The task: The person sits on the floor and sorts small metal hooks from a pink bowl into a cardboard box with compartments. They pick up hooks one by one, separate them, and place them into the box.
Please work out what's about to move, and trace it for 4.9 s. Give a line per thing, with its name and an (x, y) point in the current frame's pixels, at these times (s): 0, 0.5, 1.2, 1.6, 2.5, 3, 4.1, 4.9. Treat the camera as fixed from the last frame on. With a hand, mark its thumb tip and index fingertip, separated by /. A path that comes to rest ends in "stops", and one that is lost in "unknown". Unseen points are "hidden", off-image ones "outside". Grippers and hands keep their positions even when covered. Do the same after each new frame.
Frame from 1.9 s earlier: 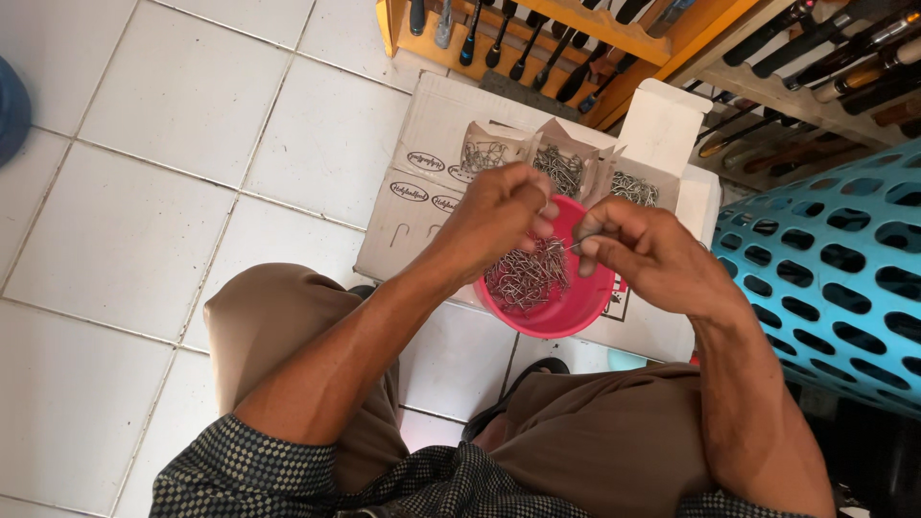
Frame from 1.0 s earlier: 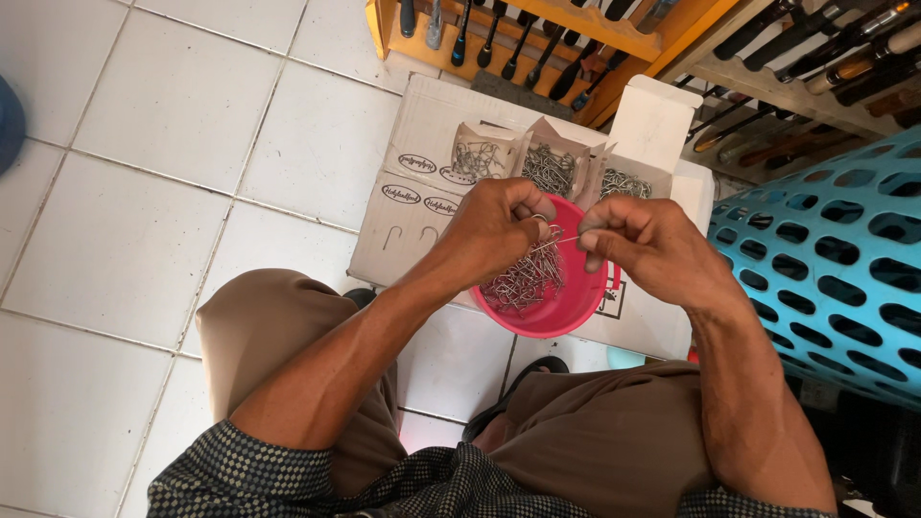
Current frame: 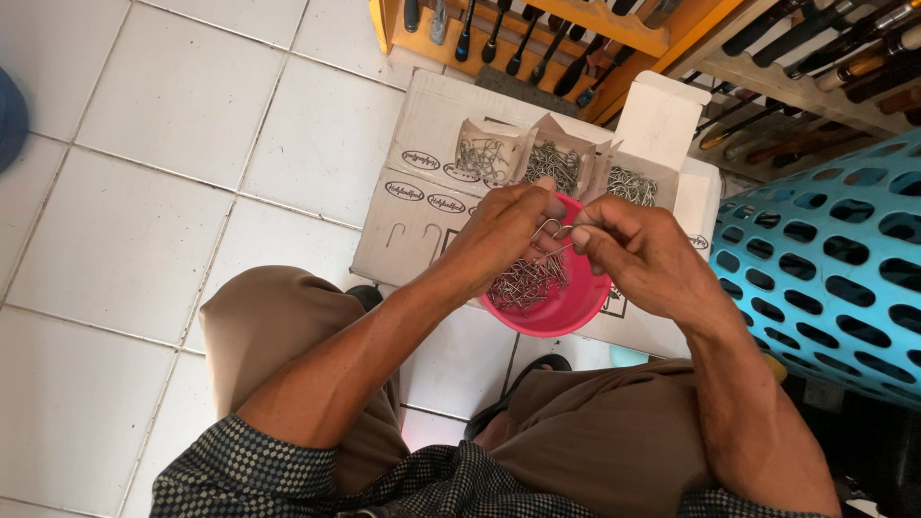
silver metal fishing hook: (545, 227) (549, 230) (522, 190) (533, 186) (529, 187) stops
silver metal fishing hook: (558, 246) (558, 241) (665, 196) hidden hidden hidden hidden hidden
left hand: (547, 182)/(565, 213) (553, 179)/(572, 214) (541, 196)/(559, 191) (530, 190)/(547, 174) (524, 185)/(545, 172) (524, 184)/(545, 173) stops
right hand: (577, 238)/(571, 242) (579, 226)/(574, 234) (667, 177)/(660, 185) (640, 181)/(628, 178) (547, 257)/(542, 248) (564, 242)/(551, 245) (535, 265)/(537, 262) (538, 265)/(532, 259)

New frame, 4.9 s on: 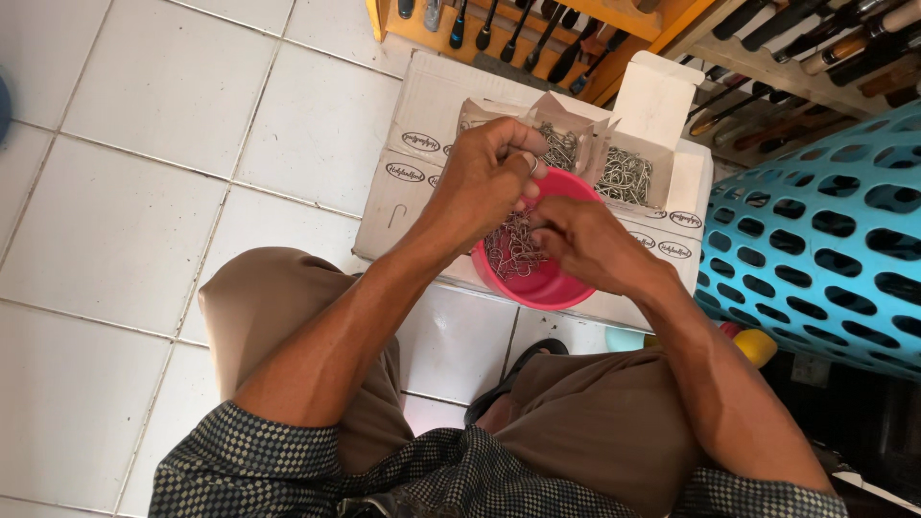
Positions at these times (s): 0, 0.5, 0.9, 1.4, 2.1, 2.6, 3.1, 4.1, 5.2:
silver metal fishing hook: (528, 161) (545, 185) (557, 205) (537, 222) (538, 243) (539, 197) (537, 181) (533, 166) (541, 199)
silver metal fishing hook: (530, 230) (567, 210) (578, 226) (585, 224) (552, 239) (685, 159) (671, 177) hidden hidden
left hand: (522, 158)/(544, 149) (550, 192)/(562, 185) (566, 214)/(576, 200) (560, 182)/(567, 199) (566, 183)/(573, 218) (538, 210)/(555, 191) (534, 185)/(557, 177) (530, 168)/(548, 167) (553, 215)/(560, 205)
right hand: (540, 241)/(534, 235) (574, 225)/(566, 216) (597, 219)/(582, 207) (601, 215)/(594, 204) (560, 234)/(551, 225) (704, 165)/(699, 154) (676, 176)/(670, 171) (521, 260)/(529, 256) (578, 211)/(573, 203)

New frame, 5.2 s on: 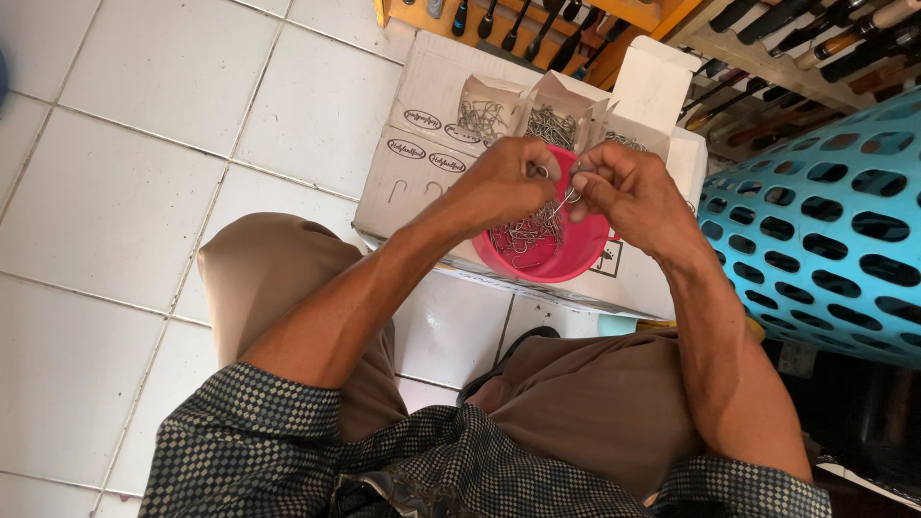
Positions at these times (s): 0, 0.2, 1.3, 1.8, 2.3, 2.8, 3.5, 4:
silver metal fishing hook: (564, 200) (564, 197) (565, 188) (560, 178) (575, 161) (580, 190) (574, 176) (556, 192)
left hand: (552, 185)/(559, 176) (553, 210)/(552, 210) (536, 194)/(537, 209) (541, 198)/(541, 211) (540, 164)/(541, 179) (557, 167)/(560, 175) (531, 163)/(554, 154) (536, 157)/(563, 149)
right hand: (576, 182)/(572, 175) (578, 178)/(574, 173) (585, 189)/(578, 185) (574, 184)/(570, 183) (602, 170)/(599, 172) (581, 199)/(576, 195) (569, 196)/(570, 195) (559, 204)/(563, 204)

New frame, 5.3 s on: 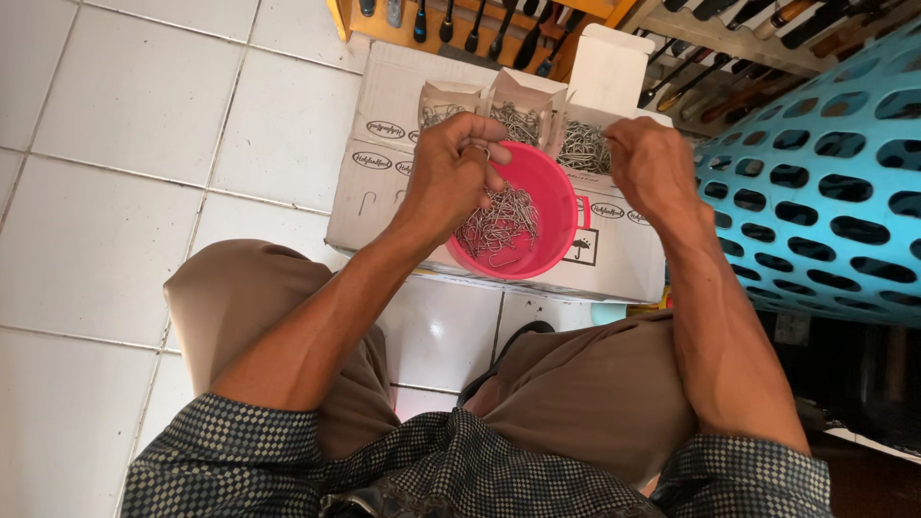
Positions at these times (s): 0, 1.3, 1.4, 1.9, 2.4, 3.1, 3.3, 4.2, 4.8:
silver metal fishing hook: (481, 148) (473, 144) (473, 142) (470, 140) (470, 140) hidden hidden (496, 217) (483, 158)
silver metal fishing hook: (606, 141) (624, 127) hidden hidden hidden hidden hidden hidden hidden
silver metal fishing hook: hidden hidden hidden hidden hidden (510, 199) (527, 184) (503, 206) (581, 127)
left hand: (474, 154)/(501, 136) (468, 149)/(497, 133) (468, 147)/(496, 132) (467, 145)/(492, 130) (470, 142)/(498, 134) (486, 152)/(503, 155) (508, 184)/(516, 189) (512, 149)/(527, 180) (487, 163)/(502, 150)
right hand: (612, 144)/(600, 138) (616, 124)/(610, 112) (597, 125)/(589, 112) (494, 221)/(495, 207) (506, 210)/(493, 195) (528, 198)/(510, 197) (536, 183)/(522, 178) (505, 206)/(496, 195) (586, 123)/(584, 131)

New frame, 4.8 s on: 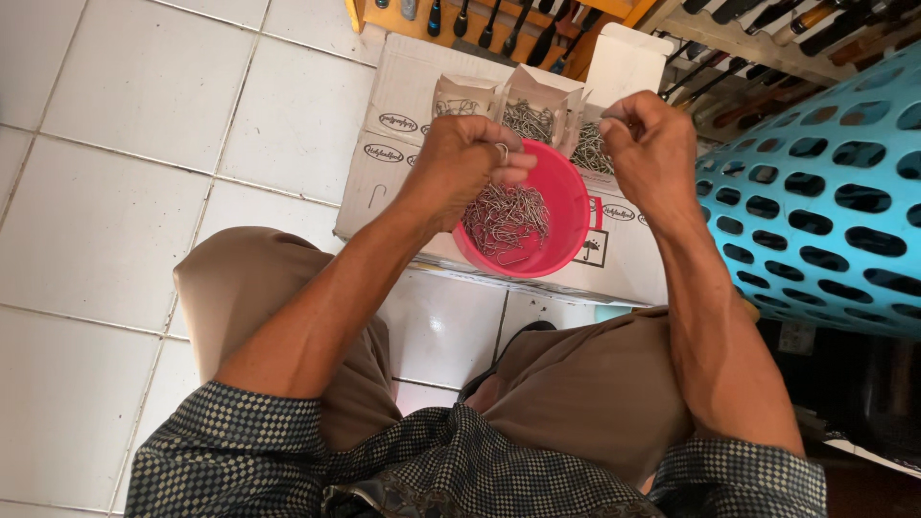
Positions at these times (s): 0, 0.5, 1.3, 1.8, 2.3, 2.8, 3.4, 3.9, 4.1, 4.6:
silver metal fishing hook: (501, 152) (490, 137) (490, 141) (498, 137) (499, 135) (499, 143) (514, 170) (512, 164) (511, 161) (507, 157)
silver metal fishing hook: (602, 125) (578, 115) hidden hidden hidden hidden hidden hidden hidden hidden
silver metal fishing hook: hidden hidden hidden hidden hidden (546, 171) (547, 162) (542, 159) (538, 172) (571, 136)
left hand: (505, 158)/(520, 146) (483, 136)/(507, 129) (493, 111)/(513, 133) (497, 135)/(517, 135) (495, 133)/(515, 134) (501, 147)/(515, 143) (522, 183)/(531, 174) (520, 180)/(527, 170) (519, 177)/(529, 167) (517, 182)/(531, 186)
right hand: (606, 121)/(605, 130) (569, 109)/(566, 107) (498, 221)/(493, 221) (493, 224)/(501, 231) (507, 212)/(515, 215) (549, 176)/(539, 176) (569, 150)/(562, 150) (552, 163)/(557, 169) (537, 177)/(544, 185) (587, 139)/(586, 143)

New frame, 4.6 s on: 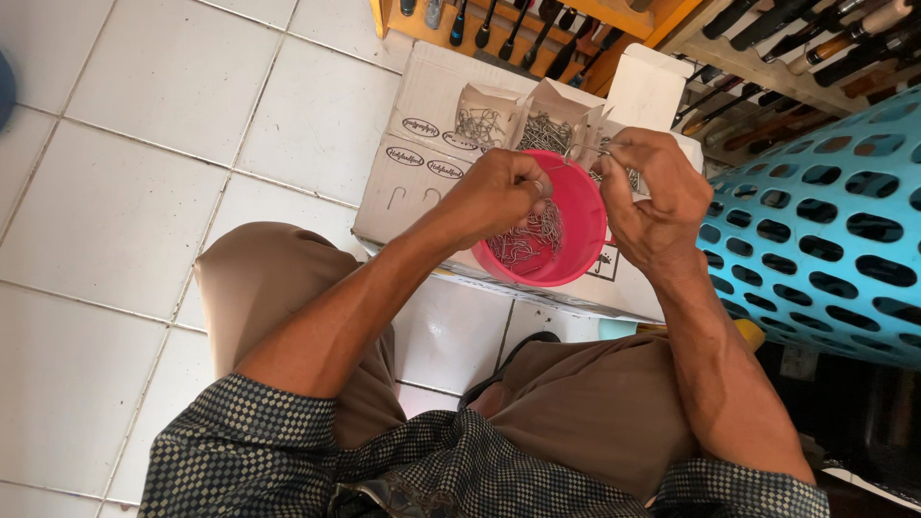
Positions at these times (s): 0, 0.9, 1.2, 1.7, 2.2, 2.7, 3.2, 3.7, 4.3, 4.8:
silver metal fishing hook: (530, 167) (524, 159) (524, 164) (525, 172) (525, 183) (525, 193) (527, 190) (526, 174) (518, 149) (516, 148)
silver metal fishing hook: (597, 150) (560, 159) (563, 178) (571, 176) (561, 195) (549, 193) (565, 187) (652, 161) hidden hidden
left hand: (537, 191)/(550, 197) (542, 164)/(549, 165) (545, 182)/(553, 179) (538, 175)/(555, 174) (552, 180)/(560, 186) (536, 140)/(553, 173) (540, 149)/(551, 171) (524, 178)/(548, 159) (516, 145)/(535, 143) (513, 144)/(535, 144)
right hand: (612, 154)/(611, 157) (570, 181)/(566, 162) (570, 196)/(565, 193) (574, 193)/(571, 193) (561, 184)/(555, 185) (556, 187)/(554, 186) (576, 179)/(572, 176) (658, 149)/(654, 150) (524, 227)/(512, 221) (533, 227)/(534, 221)

